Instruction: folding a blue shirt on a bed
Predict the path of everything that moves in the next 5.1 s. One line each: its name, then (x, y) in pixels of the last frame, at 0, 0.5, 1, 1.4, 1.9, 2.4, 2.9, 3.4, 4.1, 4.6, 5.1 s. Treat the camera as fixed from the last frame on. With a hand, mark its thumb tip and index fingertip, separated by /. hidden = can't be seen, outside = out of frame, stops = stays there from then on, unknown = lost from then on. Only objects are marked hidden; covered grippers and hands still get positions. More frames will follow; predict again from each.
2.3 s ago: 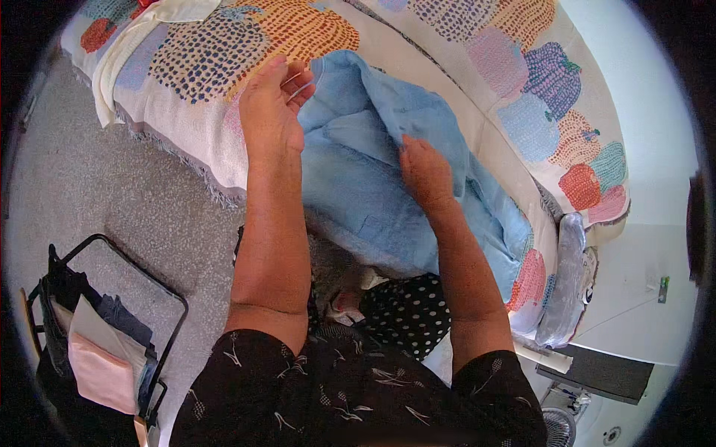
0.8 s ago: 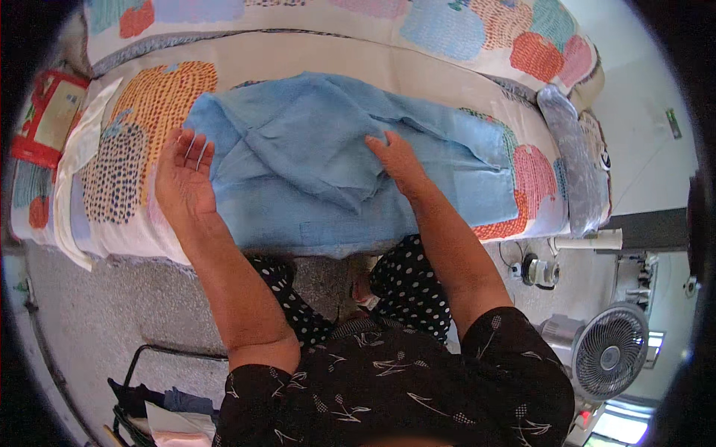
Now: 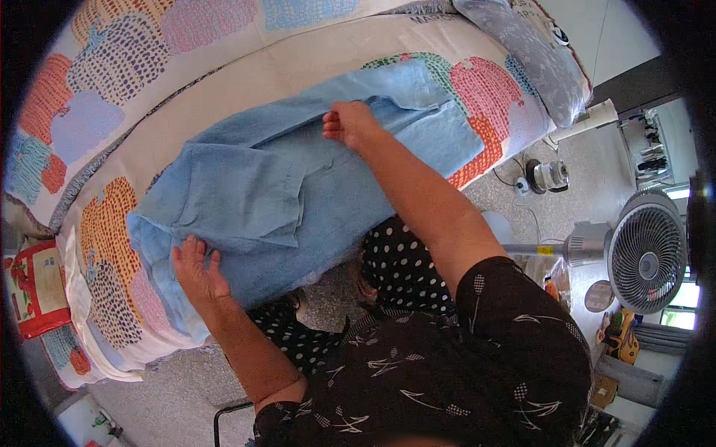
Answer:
light blue shirt: (313, 184) (295, 189) (280, 204) (276, 204) stops
left hand: (189, 241)/(180, 243) (193, 232)/(196, 224) (160, 257)/(164, 244) (175, 242)/(178, 229) (167, 251)/(170, 239) (163, 251)/(165, 240) (158, 252)/(163, 239) (154, 245)/(159, 232) (157, 245)/(158, 234) (157, 249)/(158, 235) (156, 253)/(158, 240)
right hand: (331, 106)/(326, 113) (346, 109)/(344, 116) (344, 112)/(344, 121) (286, 137)/(286, 122) (251, 144)/(248, 121) (249, 127)/(250, 119) (286, 180)/(283, 164) (290, 198)/(294, 185) (287, 224)/(294, 208) (270, 158)/(267, 151) (279, 173)/(276, 164)

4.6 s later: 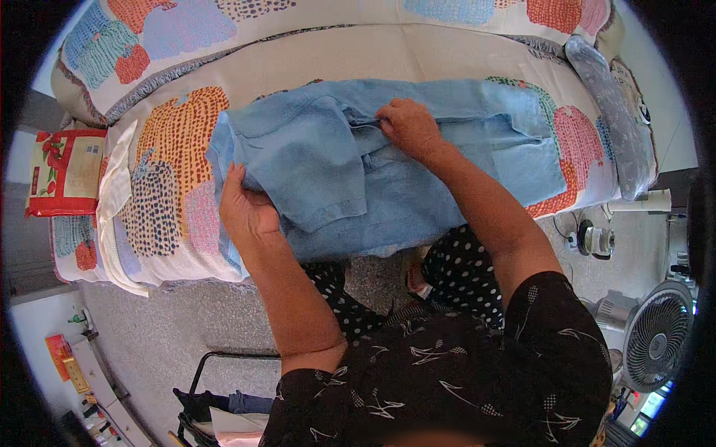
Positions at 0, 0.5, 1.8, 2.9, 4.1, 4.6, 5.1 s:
light blue shirt: (378, 168) (378, 168) (395, 166) (409, 159) (404, 158) (388, 162) (386, 163)
left hand: (240, 166)/(241, 154) (237, 169)/(240, 159) (223, 170)/(234, 161) (219, 161)/(232, 155) (222, 166)/(225, 158) (228, 161)/(233, 155) (233, 162)/(233, 155)
right hand: (385, 125)/(383, 117) (392, 141)/(390, 131) (408, 109)/(408, 88) (523, 99)/(525, 103) (527, 96)/(525, 90) (511, 99)/(522, 87) (464, 96)/(473, 73)

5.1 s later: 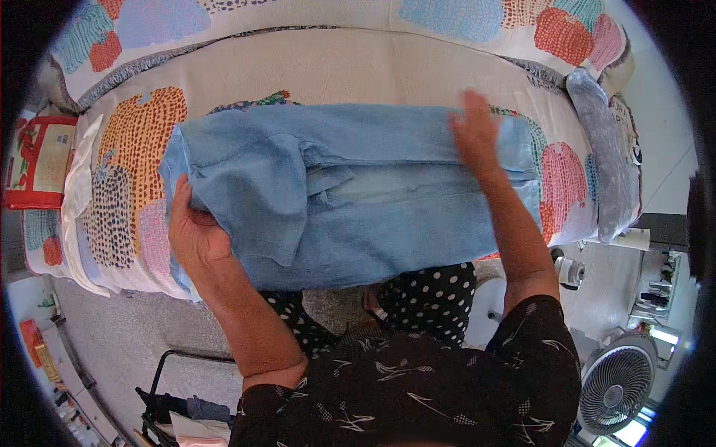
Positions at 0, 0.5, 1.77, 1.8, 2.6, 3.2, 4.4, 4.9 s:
light blue shirt: (347, 194) (348, 193) (329, 197) (327, 197) (365, 192) (375, 188) (364, 194) (363, 194)
left hand: (182, 185)/(186, 173) (186, 181)/(191, 171) (197, 179)/(198, 164) (196, 179)/(197, 164) (190, 177)/(195, 161) (180, 178)/(186, 164) stops
right hand: (448, 121)/(462, 96) (466, 136)/(476, 116) (352, 120)/(357, 102) (340, 118)/(342, 102) (453, 168)/(467, 145) (533, 165)/(538, 157) (496, 199)/(497, 186) (500, 191)/(507, 177)

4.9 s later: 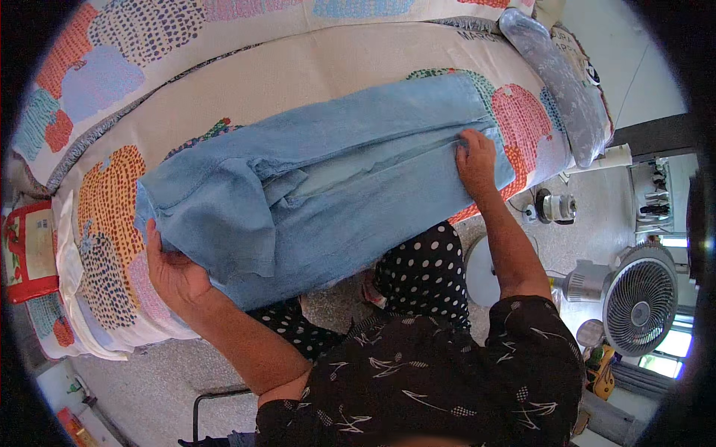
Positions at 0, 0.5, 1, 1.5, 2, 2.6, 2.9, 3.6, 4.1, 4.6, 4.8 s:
light blue shirt: (322, 190) (321, 189) (319, 190) (318, 191) (318, 189) (322, 187) (318, 189) (311, 195) (306, 197) (269, 217) (266, 218)
left hand: (152, 228)/(155, 215) (153, 230)/(155, 214) (151, 236)/(151, 218) (157, 229)/(161, 213) (154, 232)/(157, 213) (152, 235)/(155, 216) (150, 236)/(153, 216) (153, 233)/(156, 216) (156, 233)/(157, 215) (168, 226)/(163, 211) (172, 224)/(167, 209)
right hand: (461, 149)/(463, 133) (436, 140)/(436, 124) (435, 139)/(431, 129) (409, 143)/(409, 122) (382, 152)/(381, 123) (459, 117)/(470, 103) (445, 129)/(456, 109) (453, 131)/(463, 112) (429, 133)/(436, 112) (375, 169)/(370, 156) (320, 261)/(311, 253)

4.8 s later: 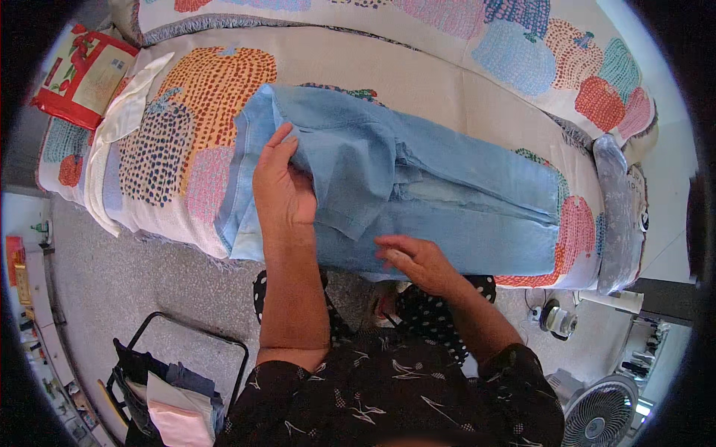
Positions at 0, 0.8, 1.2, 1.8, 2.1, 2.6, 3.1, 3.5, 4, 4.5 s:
light blue shirt: (380, 190) (379, 192) (379, 191) (371, 177) (372, 178) (367, 193) (376, 194) (378, 191) (376, 191) (381, 186)
left hand: (292, 140)/(289, 125) (301, 138)/(296, 119) (295, 139)/(294, 121) (282, 135)/(283, 123) (278, 135)/(280, 123) (379, 161)/(373, 137) (365, 140)/(371, 135) (386, 152)/(380, 135) (380, 166)/(382, 148) (374, 160)/(375, 135)
right hand: (392, 252)/(382, 242) (326, 220)/(342, 169) (324, 190)/(340, 154) (441, 47)/(426, 53) (436, 67)/(424, 70) (387, 96)/(368, 97) (403, 186)/(400, 162) (397, 162)/(401, 140) (407, 154)/(405, 133) (446, 174)/(451, 158)

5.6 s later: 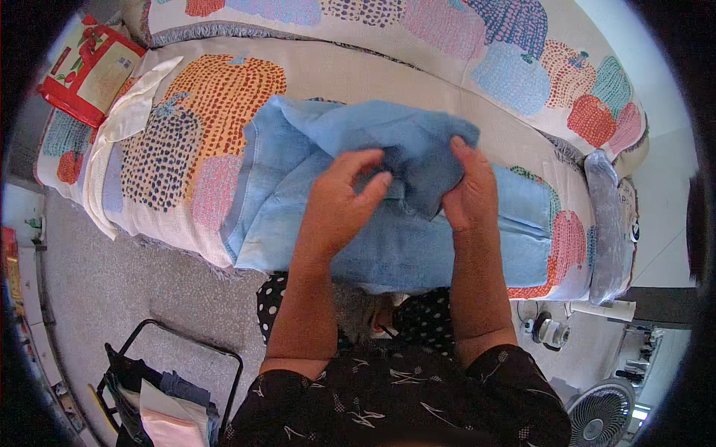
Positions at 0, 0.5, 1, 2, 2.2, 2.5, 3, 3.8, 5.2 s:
light blue shirt: (383, 199) (382, 199) (383, 199) (386, 199) (389, 197) (386, 196) (388, 194) (391, 199) (421, 205)
left hand: (383, 180)/(375, 157) (353, 160)/(341, 138) (356, 161)/(343, 141) (365, 170)/(354, 147) (383, 186)/(373, 151) (370, 179)/(363, 165) (370, 176)/(367, 167) (336, 160)/(337, 151) (351, 131)/(343, 112)
right hand: (451, 143)/(439, 133) (448, 173)/(435, 167) (427, 184)/(417, 180) (415, 188)/(408, 182) (383, 202)/(383, 179) (362, 219)/(358, 194) (364, 212)/(373, 175) (389, 157)/(389, 138) (392, 207)/(392, 190)

